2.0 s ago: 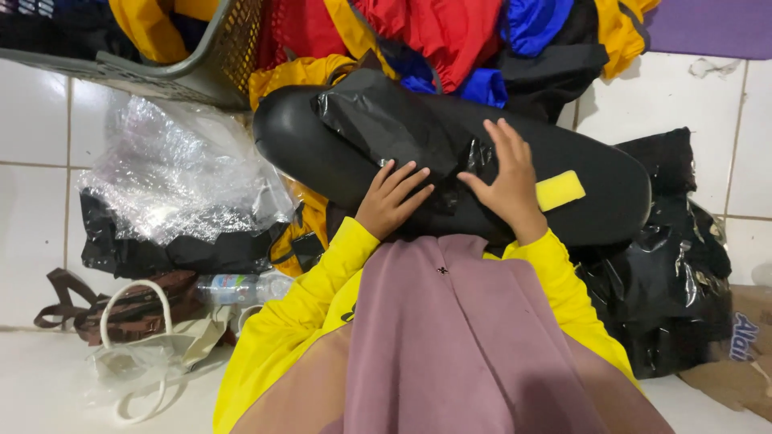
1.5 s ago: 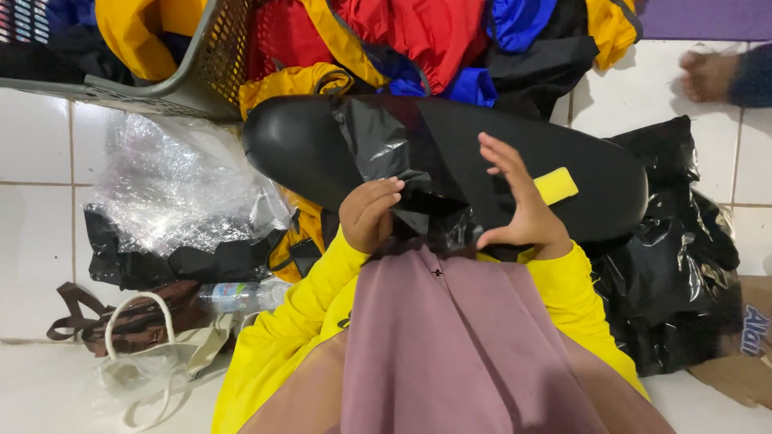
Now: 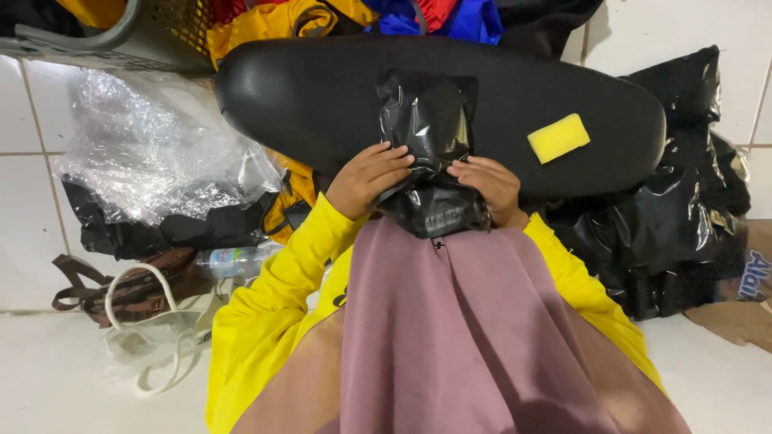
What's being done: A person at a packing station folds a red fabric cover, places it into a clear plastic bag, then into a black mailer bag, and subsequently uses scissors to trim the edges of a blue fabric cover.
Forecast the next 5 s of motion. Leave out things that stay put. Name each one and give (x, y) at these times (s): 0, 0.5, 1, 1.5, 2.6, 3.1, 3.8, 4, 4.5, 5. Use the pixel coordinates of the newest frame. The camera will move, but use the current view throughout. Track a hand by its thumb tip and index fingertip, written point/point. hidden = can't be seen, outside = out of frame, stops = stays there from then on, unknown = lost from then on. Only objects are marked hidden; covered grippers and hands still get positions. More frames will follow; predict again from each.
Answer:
black plastic mailer bag: (428, 151) (427, 131) (426, 119) (418, 111) (411, 105) (408, 103) (446, 97) (432, 119) (430, 118) (428, 112)
left hand: (400, 181)/(412, 169) (397, 140)/(385, 165) (457, 146)/(459, 99) (443, 137)/(426, 82) (430, 119)/(420, 72) (422, 119)/(402, 73) (413, 129)/(436, 96) (384, 158)/(409, 147) (451, 134)/(430, 86) (451, 126)/(425, 80)
right hand: (455, 188)/(455, 180) (464, 133)/(465, 139) (460, 133)/(463, 145) (442, 133)/(444, 96) (416, 112)/(414, 70) (419, 97)/(411, 68) (477, 126)/(451, 119) (424, 181)/(428, 161) (429, 147)/(430, 86) (417, 139)/(424, 80)

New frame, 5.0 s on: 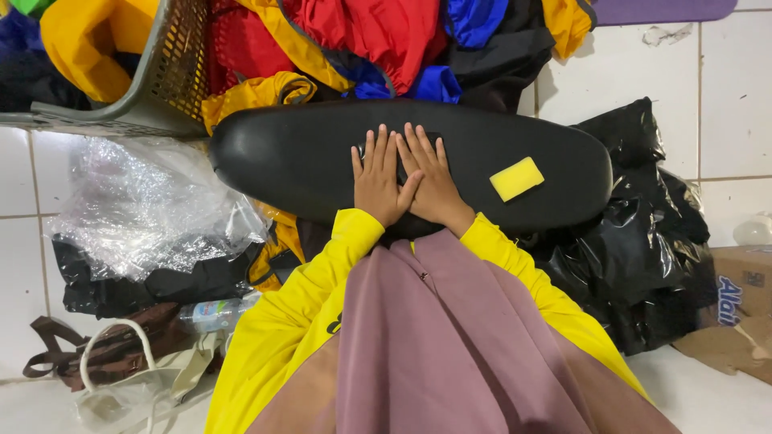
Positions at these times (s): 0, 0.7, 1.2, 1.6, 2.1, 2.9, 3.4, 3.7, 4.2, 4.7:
black plastic mailer bag: (401, 163) (398, 161) (394, 165) (402, 162) (409, 170) (679, 199) hidden hidden hidden hidden
blue fabric cover with black trim: (475, 20) (475, 20) (475, 20) (475, 20) (475, 20) (475, 20) (475, 20) (475, 20) outside (413, 50)
left hand: (421, 174)/(396, 136) (404, 170)/(390, 139) (391, 178)/(388, 148) (385, 181)/(383, 152) (381, 190)/(378, 159) (401, 164)/(406, 151) (419, 151)/(424, 138) (421, 39)/(427, 22) (375, 33)/(393, 34) (406, 61)/(398, 35)
right hand: (393, 187)/(395, 136) (389, 181)/(393, 134) (398, 184)/(393, 139) (398, 166)/(415, 129) (407, 191)/(416, 182) (683, 206)/(710, 213) (594, 137)/(614, 117) (442, 47)/(444, 30) (428, 6)/(425, 12) (411, 53)/(410, 44)

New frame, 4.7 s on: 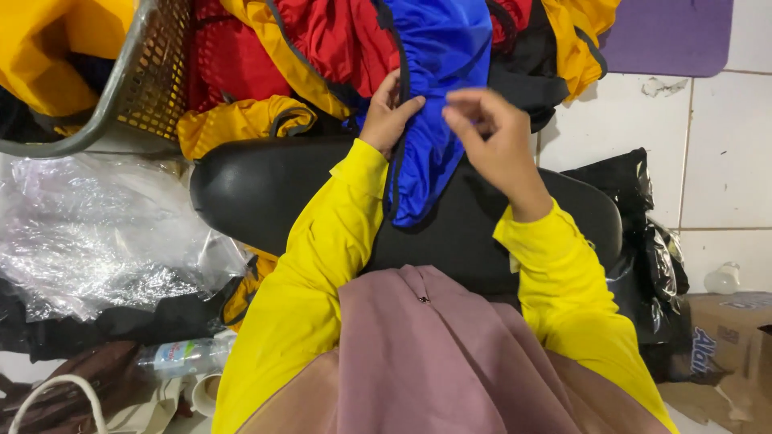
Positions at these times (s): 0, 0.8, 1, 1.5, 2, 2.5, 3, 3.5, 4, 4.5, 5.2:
blue fabric cover with black trim: (439, 96) (438, 116) (443, 119) (456, 117) (448, 115) (454, 113) (450, 125) (458, 139) (453, 146) (451, 146) (439, 130)
left hand: (424, 99)/(417, 71) (439, 101)/(430, 72) (453, 129)/(451, 94) (441, 112)/(446, 109) (407, 97)/(414, 104) (445, 101)/(443, 76) (438, 130)/(435, 115) (450, 130)/(450, 113) (450, 139)/(451, 123) (451, 129)/(451, 113) (446, 131)/(449, 114)
right hand: (448, 112)/(447, 101) (442, 139)/(448, 130) (448, 126)/(469, 100) (497, 110)/(499, 102) (515, 88)/(511, 125) (512, 94)/(514, 128) (617, 261)/(598, 231) (496, 324)/(502, 300) (512, 292)/(539, 276) (501, 283)/(519, 269) (513, 303)/(521, 298)

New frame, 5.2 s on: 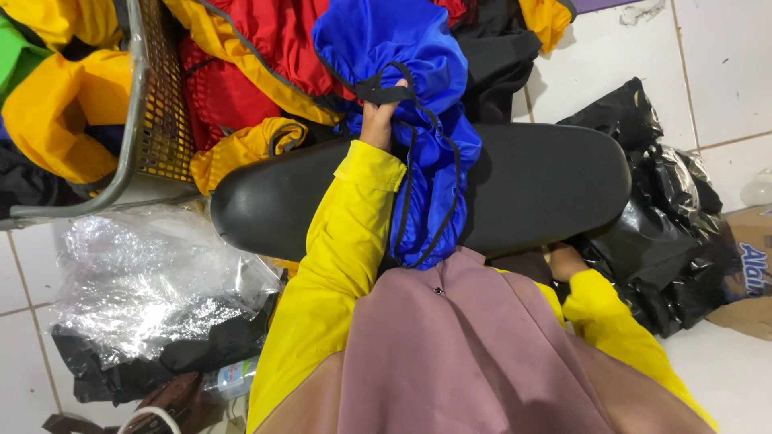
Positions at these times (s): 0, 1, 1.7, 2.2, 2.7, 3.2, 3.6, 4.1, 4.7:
yellow sponge: hidden (511, 221) (477, 193) stops
blue fabric cover with black trim: (416, 108) (413, 97) (408, 96) (403, 91) (402, 80) (452, 106) (454, 96) (422, 95) (419, 103)
black-handled scissors: hidden (506, 183) outside (447, 27) (452, 55) (516, 41) (531, 27) (488, 14) (501, 4)
left hand: (425, 109)/(425, 93) (418, 72)/(411, 56) (410, 73)/(406, 59) (404, 62)/(396, 54) (394, 73)/(384, 68) (468, 86)/outside (445, 68)/(445, 66) outside/(402, 28) (427, 37)/(422, 55)
right hand: (540, 262)/(547, 256) (508, 244)/(517, 213) (479, 15)/outside (433, 36)/(439, 28) (427, 69)/(431, 59) (475, 59)/(482, 57) (504, 43)/(494, 49) (464, 23)/(458, 38) outside/(474, 21)

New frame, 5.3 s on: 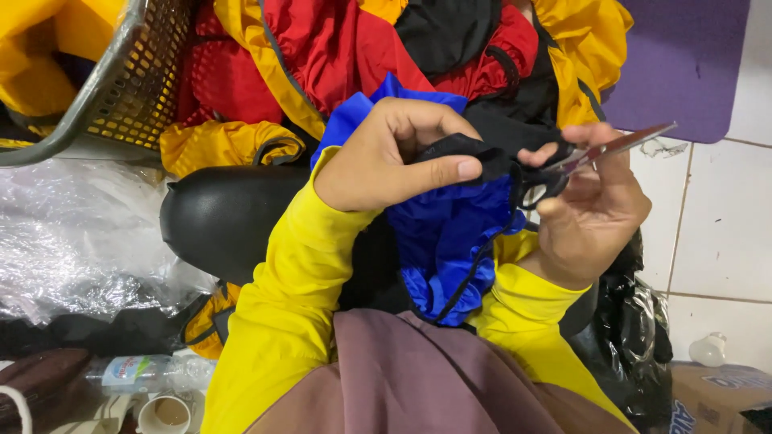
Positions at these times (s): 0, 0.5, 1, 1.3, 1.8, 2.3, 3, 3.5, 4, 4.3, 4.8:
blue fabric cover with black trim: (444, 211) (465, 180) (426, 160) (423, 158) (441, 176) (442, 182) (437, 183) (439, 184) stops
black-handled scissors: (579, 160) (655, 132) (510, 186) (508, 175) (512, 171) (512, 176) (512, 181) (511, 176) (508, 169) (503, 171) (546, 183)
left hand: (477, 169)/(482, 158) (467, 115)/(433, 22) (501, 151)/(479, 80) (491, 148)/(474, 83) (495, 143)/(481, 76) (492, 138)/(497, 110) (491, 132)/(495, 110) (492, 132)/(490, 108) (478, 123)/(482, 107) (477, 125)/(483, 108) (484, 122)/(497, 113)
right hand: (547, 204)/(585, 132) (608, 151)/(696, 120) (464, 211)/(532, 186) (503, 194)/(525, 177) (488, 186)/(531, 171) (479, 191)/(527, 174) (475, 201)/(525, 182) (479, 194)/(523, 183) (504, 182)/(515, 177) (478, 192)/(513, 175) (493, 193)/(571, 154)

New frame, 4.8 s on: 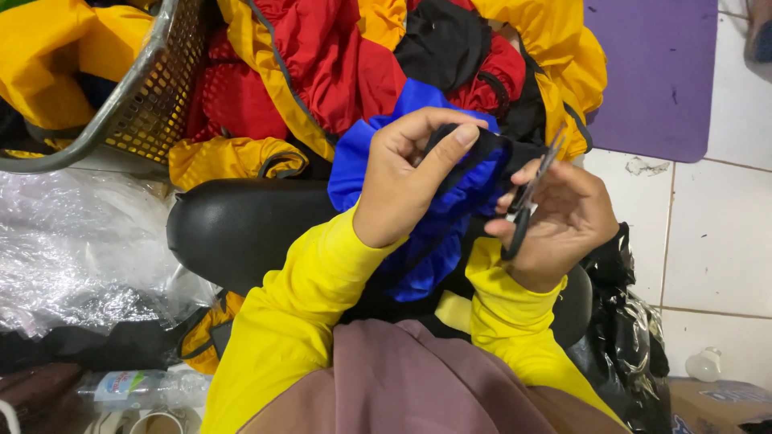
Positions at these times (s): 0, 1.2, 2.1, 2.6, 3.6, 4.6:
blue fabric cover with black trim: (437, 193) (465, 193) (502, 188) (523, 190) (452, 184) (455, 210)
black-handled scissors: (532, 190) (626, 173) (682, 181) (714, 199) (496, 175) (569, 179)
left hand: (472, 133)/(484, 126) (445, 182)/(467, 172) (440, 141)/(468, 154) (488, 169)/(498, 154) (444, 162)/(455, 151) (492, 177)/(493, 169)
right hand: (483, 201)/(554, 165) (585, 182)/(678, 121) (655, 190)/(730, 152) (691, 195)/outside (451, 169)/(506, 127) (515, 180)/(569, 132)

